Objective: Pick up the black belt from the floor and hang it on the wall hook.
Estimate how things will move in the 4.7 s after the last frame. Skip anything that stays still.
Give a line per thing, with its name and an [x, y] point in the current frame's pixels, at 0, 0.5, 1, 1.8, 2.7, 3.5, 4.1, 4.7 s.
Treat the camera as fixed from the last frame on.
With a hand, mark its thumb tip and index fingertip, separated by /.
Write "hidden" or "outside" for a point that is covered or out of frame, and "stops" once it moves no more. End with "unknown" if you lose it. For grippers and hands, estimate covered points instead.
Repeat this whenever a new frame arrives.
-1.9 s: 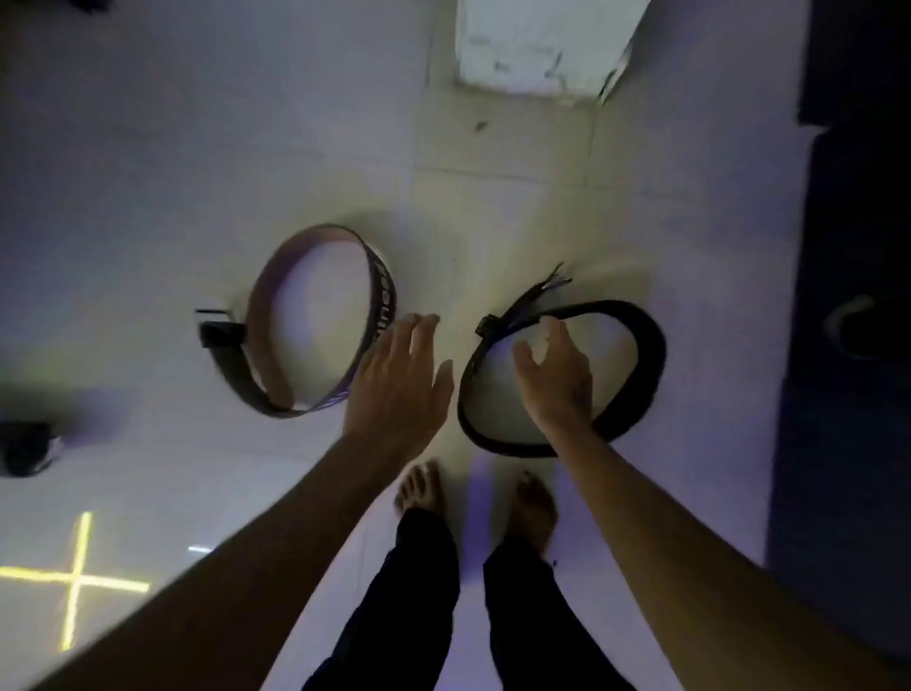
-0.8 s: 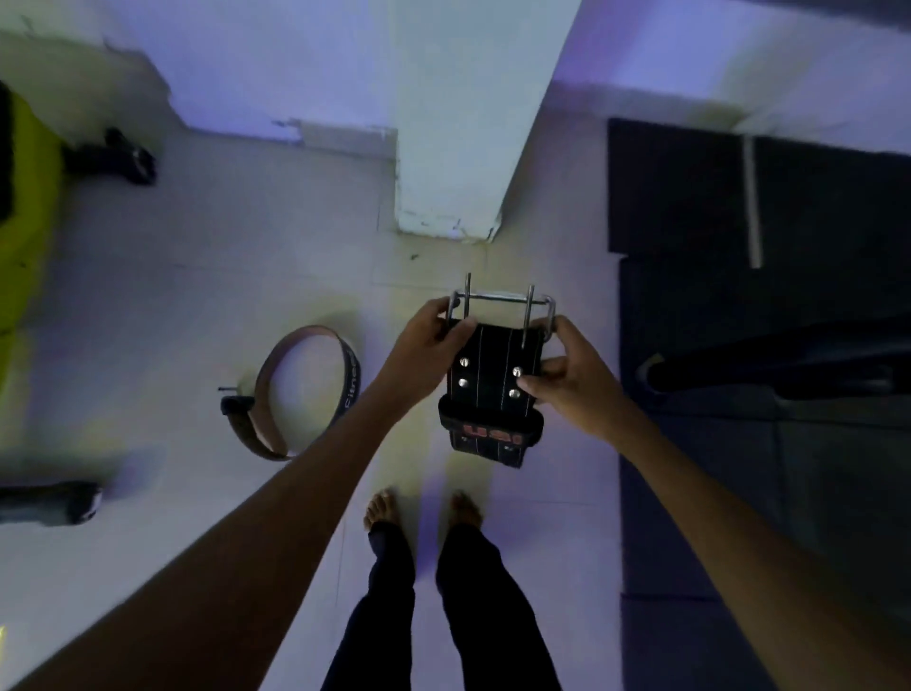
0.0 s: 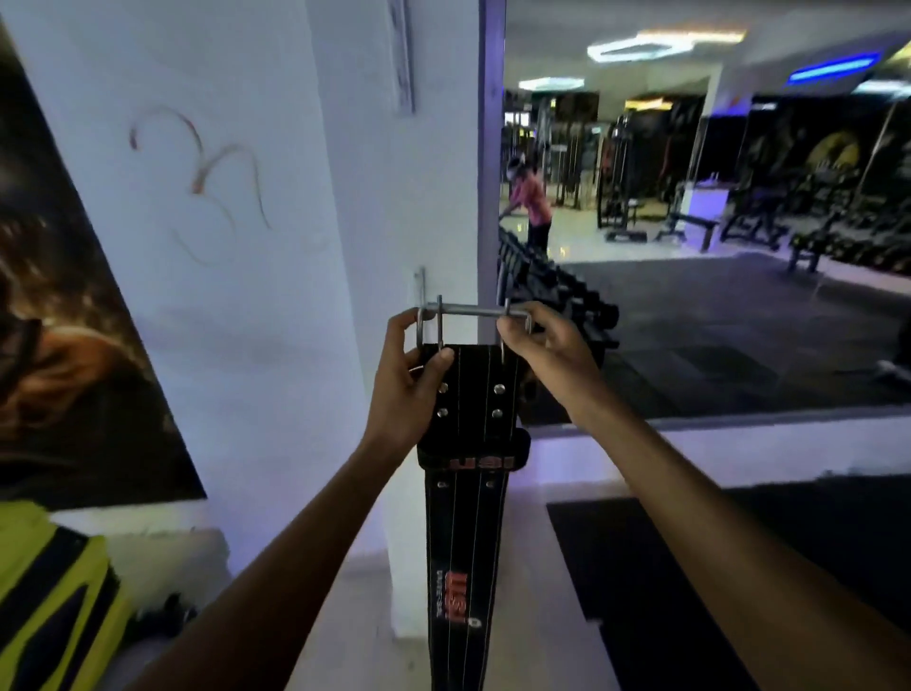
black USI weightlifting belt: [464, 549] [414, 370] [407, 339] [416, 347] [427, 343] [431, 354] [409, 372] [416, 386]
left hand: [444, 350]/[430, 315] [367, 18]/outside outside outside outside outside [400, 302]/[401, 280] [420, 401]/[409, 388]
right hand: [502, 321]/[497, 324] outside/[439, 0] outside [426, 340]/[432, 325] [429, 353]/[436, 341] outside [439, 12]/[442, 15] [427, 52]/[429, 57]

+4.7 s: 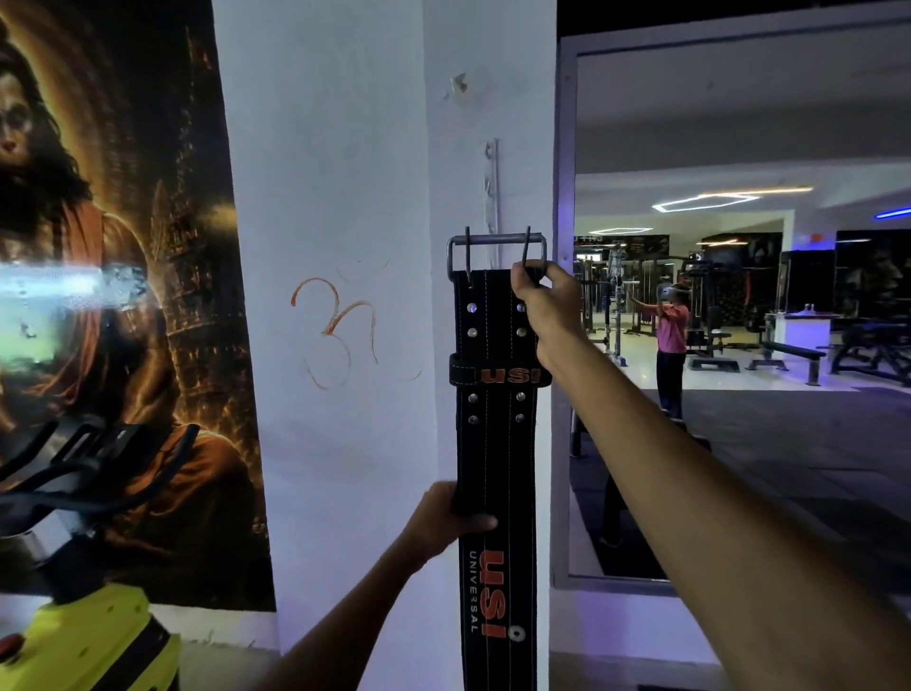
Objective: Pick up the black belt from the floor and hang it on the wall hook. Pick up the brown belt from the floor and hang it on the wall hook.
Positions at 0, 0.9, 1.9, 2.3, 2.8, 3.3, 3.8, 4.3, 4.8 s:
black USI weightlifting belt: [497, 513] [518, 483] [481, 408] [486, 397] [498, 390] [492, 389] [494, 390] [491, 409] [491, 409]
left hand: [497, 527]/[488, 514] [488, 286]/[479, 243] [470, 290]/[468, 274] [473, 279]/[466, 258] [482, 274]/[474, 257] [476, 273]/[471, 278] [475, 280]/[468, 283] [454, 401]/[448, 390] outside
right hand: [515, 270]/[516, 271] [531, 284]/[562, 263] [499, 285]/[501, 272] [498, 272]/[504, 257] [502, 270]/[510, 255] [501, 279]/[516, 270] [513, 283]/[522, 277] [484, 404]/[481, 388] outside

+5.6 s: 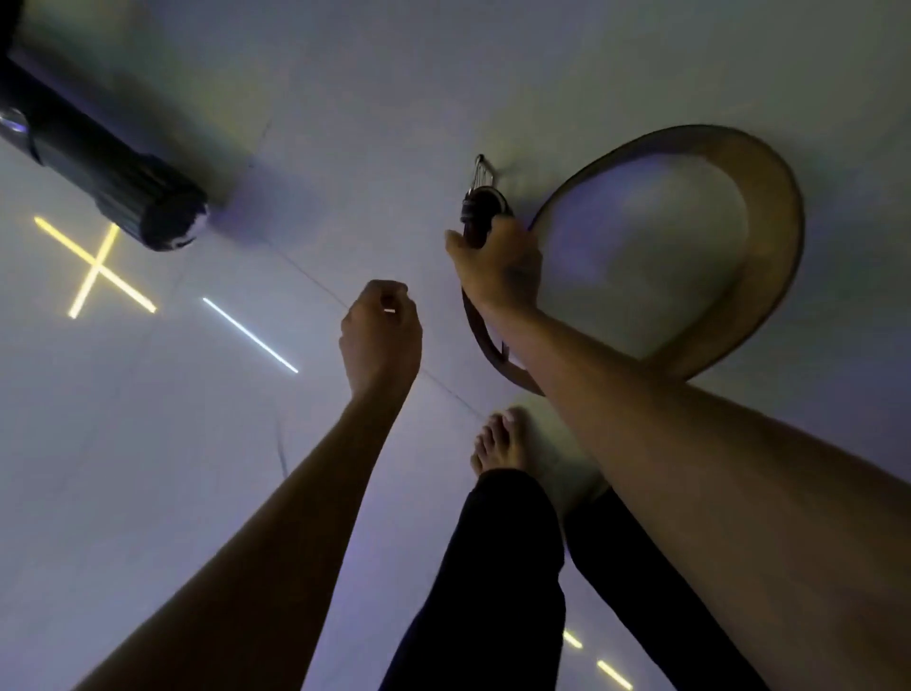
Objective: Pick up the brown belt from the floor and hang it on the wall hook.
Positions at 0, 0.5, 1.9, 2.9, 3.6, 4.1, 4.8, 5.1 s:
brown-lined Rishi Fitness belt: [766, 242] outside hidden hidden hidden hidden hidden hidden
left hand: [393, 291]/[400, 287] [527, 239]/[454, 198] unknown
right hand: [451, 230]/[475, 240] [576, 314]/[572, 308] unknown

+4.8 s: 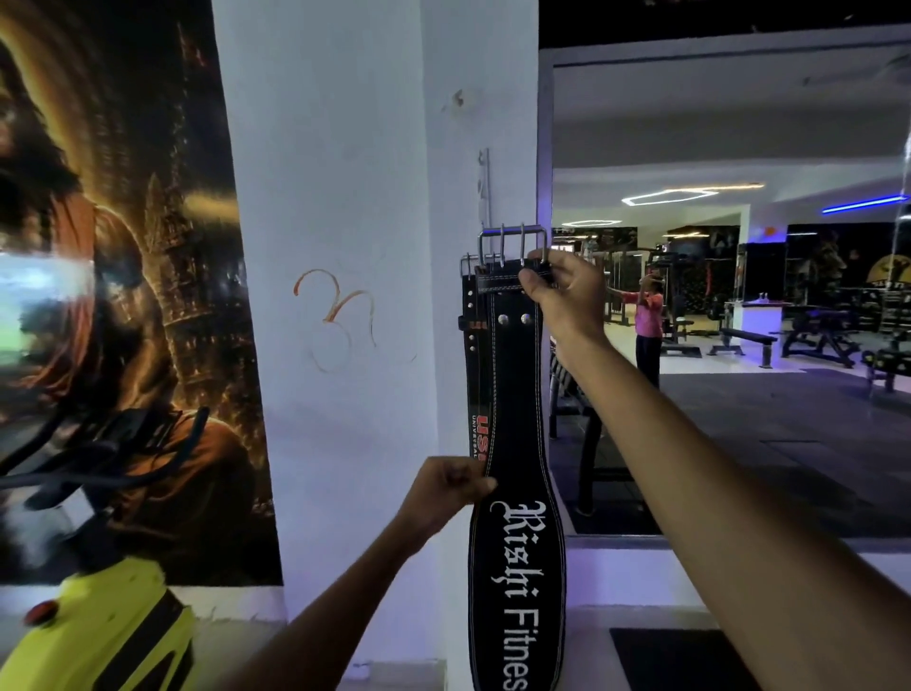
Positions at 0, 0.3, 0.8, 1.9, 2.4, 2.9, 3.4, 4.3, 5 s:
brown-lined Rishi Fitness belt: [518, 549] [512, 554] [504, 567] [528, 548] [545, 497] [507, 415] [489, 361] [489, 342] [487, 346]
left hand: [496, 487]/[487, 495] [497, 509]/[500, 503] [498, 315]/[479, 302] [504, 301]/[510, 276] [525, 280]/[516, 246] [496, 252]/[479, 228] [485, 214]/[471, 196] [482, 194]/[467, 182] [478, 193]/[474, 205]
right hand: [525, 279]/[533, 260] [522, 291]/[529, 272] [524, 307]/[553, 290] [533, 299]/[534, 278] [548, 268]/[550, 265] [511, 241]/[509, 241] [495, 206]/[495, 209] [487, 186]/[499, 183] [484, 196]/[497, 192]

